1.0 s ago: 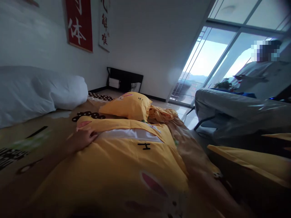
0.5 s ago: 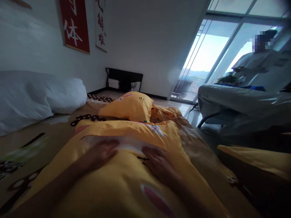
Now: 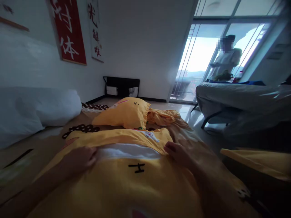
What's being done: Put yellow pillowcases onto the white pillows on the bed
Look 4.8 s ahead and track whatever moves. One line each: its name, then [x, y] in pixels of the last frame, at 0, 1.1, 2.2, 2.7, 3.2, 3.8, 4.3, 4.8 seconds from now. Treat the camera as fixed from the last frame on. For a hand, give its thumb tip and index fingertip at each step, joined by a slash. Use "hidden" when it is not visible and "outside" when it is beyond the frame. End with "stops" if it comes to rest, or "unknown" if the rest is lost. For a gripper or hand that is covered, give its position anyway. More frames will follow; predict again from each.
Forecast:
white pillow in yellow rabbit-print pillowcase: [124, 176] [111, 183] [99, 181] [84, 189] [74, 192] [75, 192] [76, 192] [75, 198]
right hand: [164, 145]/[169, 152] [146, 155]/[143, 153] [67, 153]/[65, 155] [57, 157]/[62, 152] [57, 159]/[63, 157] [55, 160]/[59, 166] [56, 162]/[56, 169] [58, 164]/[56, 168]

